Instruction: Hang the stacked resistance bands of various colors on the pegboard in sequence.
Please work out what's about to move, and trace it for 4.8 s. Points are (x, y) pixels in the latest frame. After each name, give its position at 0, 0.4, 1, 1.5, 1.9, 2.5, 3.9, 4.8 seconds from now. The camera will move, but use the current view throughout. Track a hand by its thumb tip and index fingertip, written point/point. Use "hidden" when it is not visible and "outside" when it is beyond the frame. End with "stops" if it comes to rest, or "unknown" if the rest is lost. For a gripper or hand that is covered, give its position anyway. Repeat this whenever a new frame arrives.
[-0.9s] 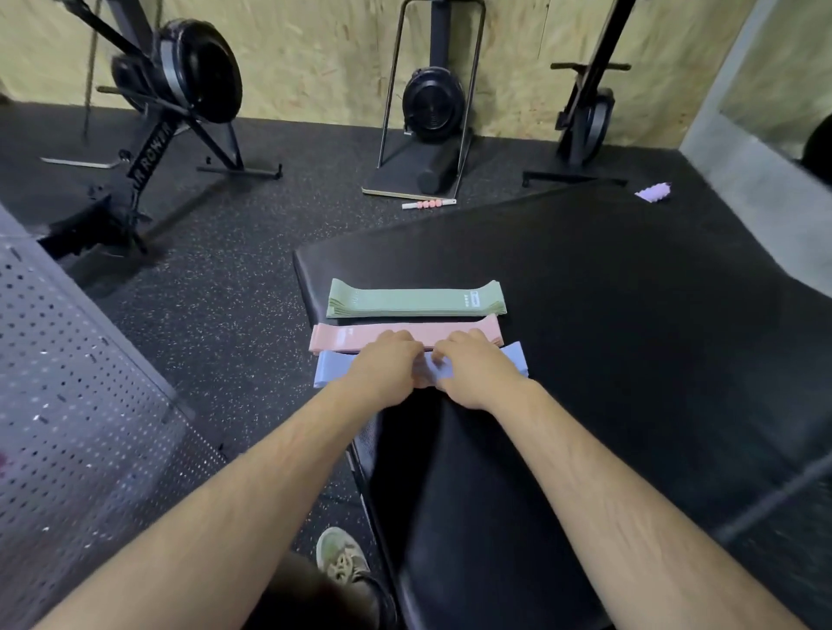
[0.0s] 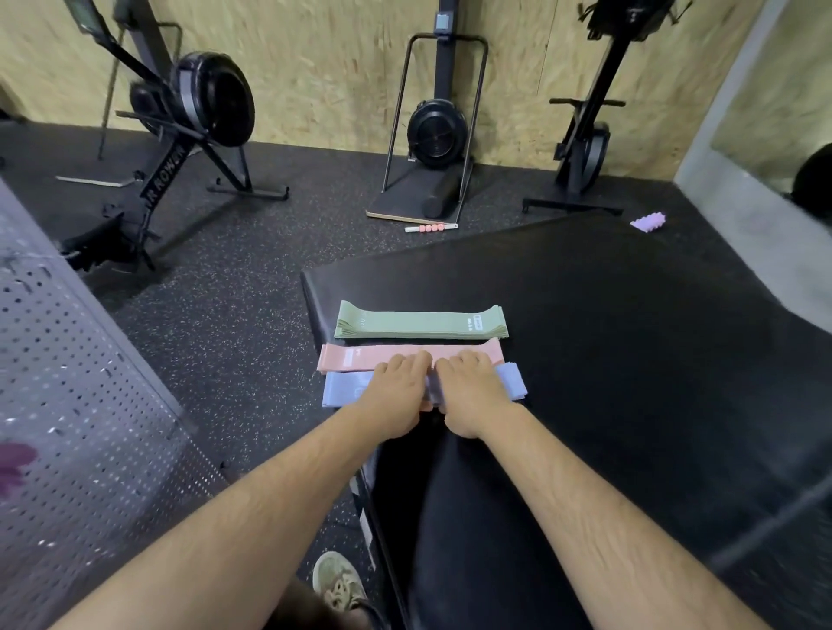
stack of blue resistance bands: (430, 386) (413, 377) (167, 295) outside outside hidden outside outside
stack of pink resistance bands: (411, 352) (411, 352) (411, 352) (411, 352) (411, 352) (411, 352) (412, 361) outside
left hand: (425, 397)/(422, 368) (403, 399)/(396, 362) (162, 308)/(123, 268) outside outside (57, 312)/(25, 271) (423, 371)/(401, 357) outside
right hand: (447, 401)/(445, 373) (431, 403)/(415, 360) (178, 301)/(181, 257) (4, 272)/outside (28, 318)/outside (72, 318)/(37, 285) (428, 374)/(425, 354) outside

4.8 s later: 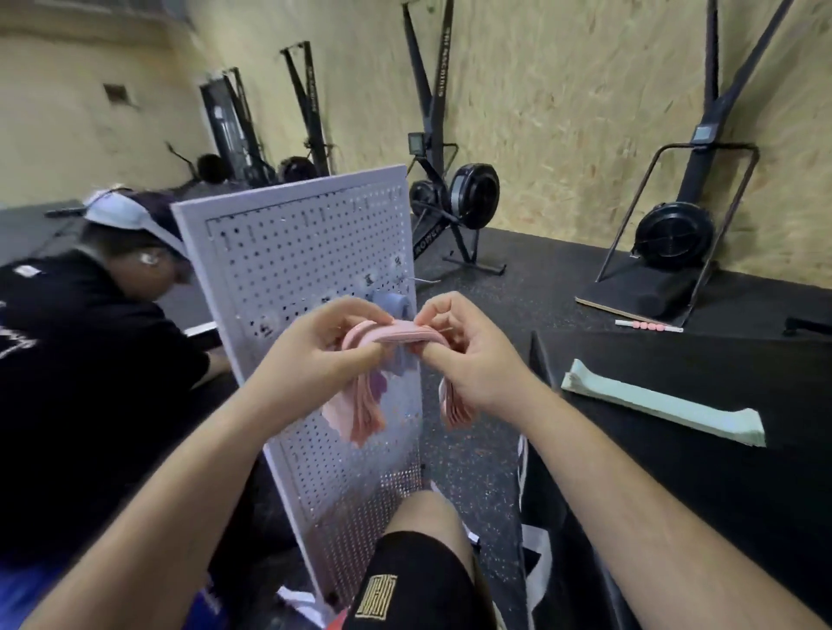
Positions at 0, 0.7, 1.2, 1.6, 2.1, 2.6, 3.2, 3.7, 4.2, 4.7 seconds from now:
stack of pink resistance bands: (398, 336) (299, 385) (308, 392) (316, 397) stops
stack of green resistance bands: (663, 404) (663, 404) (663, 404) (663, 404) (663, 404) (660, 393) (620, 326) (479, 243) (437, 254) (429, 290)
left hand: (388, 352)/(394, 324) (298, 391)/(295, 361) (331, 384)/(325, 347) (542, 402)/(545, 360) (653, 411)/(650, 372) (649, 420)/(642, 390) (595, 349)/(598, 334) (472, 265)/(462, 254) (430, 269)/(418, 254) (435, 289)/(419, 271)
right hand: (415, 347)/(417, 331) (318, 382)/(306, 368) (353, 378)/(344, 350) (552, 397)/(546, 370) (664, 418)/(668, 384) (665, 419)/(667, 398) (624, 349)/(624, 315) (495, 256)/(484, 238) (453, 266)/(442, 256) (439, 300)/(429, 291)

